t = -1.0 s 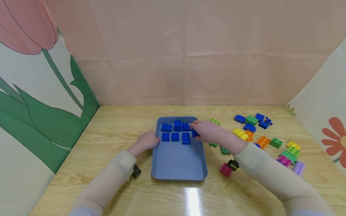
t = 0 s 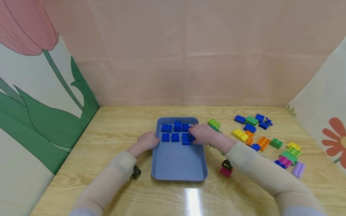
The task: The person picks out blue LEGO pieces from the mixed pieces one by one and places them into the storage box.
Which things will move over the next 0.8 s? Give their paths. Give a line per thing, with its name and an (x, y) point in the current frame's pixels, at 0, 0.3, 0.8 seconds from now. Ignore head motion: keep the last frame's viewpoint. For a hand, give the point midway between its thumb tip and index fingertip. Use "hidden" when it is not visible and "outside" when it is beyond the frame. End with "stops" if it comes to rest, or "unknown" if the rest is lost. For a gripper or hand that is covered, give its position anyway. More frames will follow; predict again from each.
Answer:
right hand: (201, 139) (201, 140) (205, 133)

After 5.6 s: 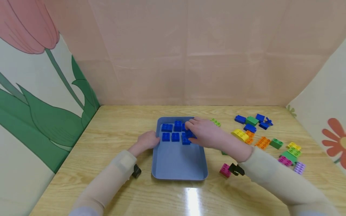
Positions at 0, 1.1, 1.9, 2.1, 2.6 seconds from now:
blue square LEGO brick: (190, 134) (167, 146) stops
right hand: (197, 136) (174, 145) (173, 147) (174, 146) (200, 134)

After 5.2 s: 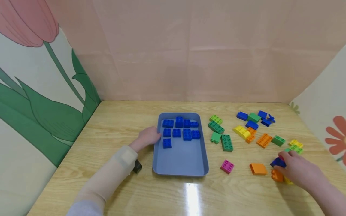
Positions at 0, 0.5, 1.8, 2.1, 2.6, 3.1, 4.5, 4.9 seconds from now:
blue square LEGO brick: (278, 163) (278, 163) (276, 158) (262, 145) (224, 136) (195, 135) (176, 142) (177, 142)
right hand: (286, 163) (284, 164) (280, 158) (267, 147) (229, 138) (201, 138) (184, 143) (186, 140)

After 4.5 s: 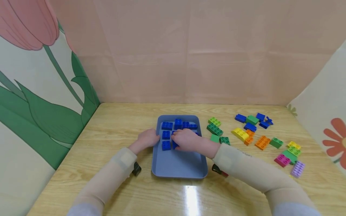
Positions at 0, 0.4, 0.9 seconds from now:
right hand: (183, 145) (185, 142) (209, 122)

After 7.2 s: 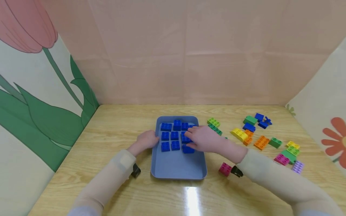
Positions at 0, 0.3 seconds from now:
right hand: (197, 142) (212, 124)

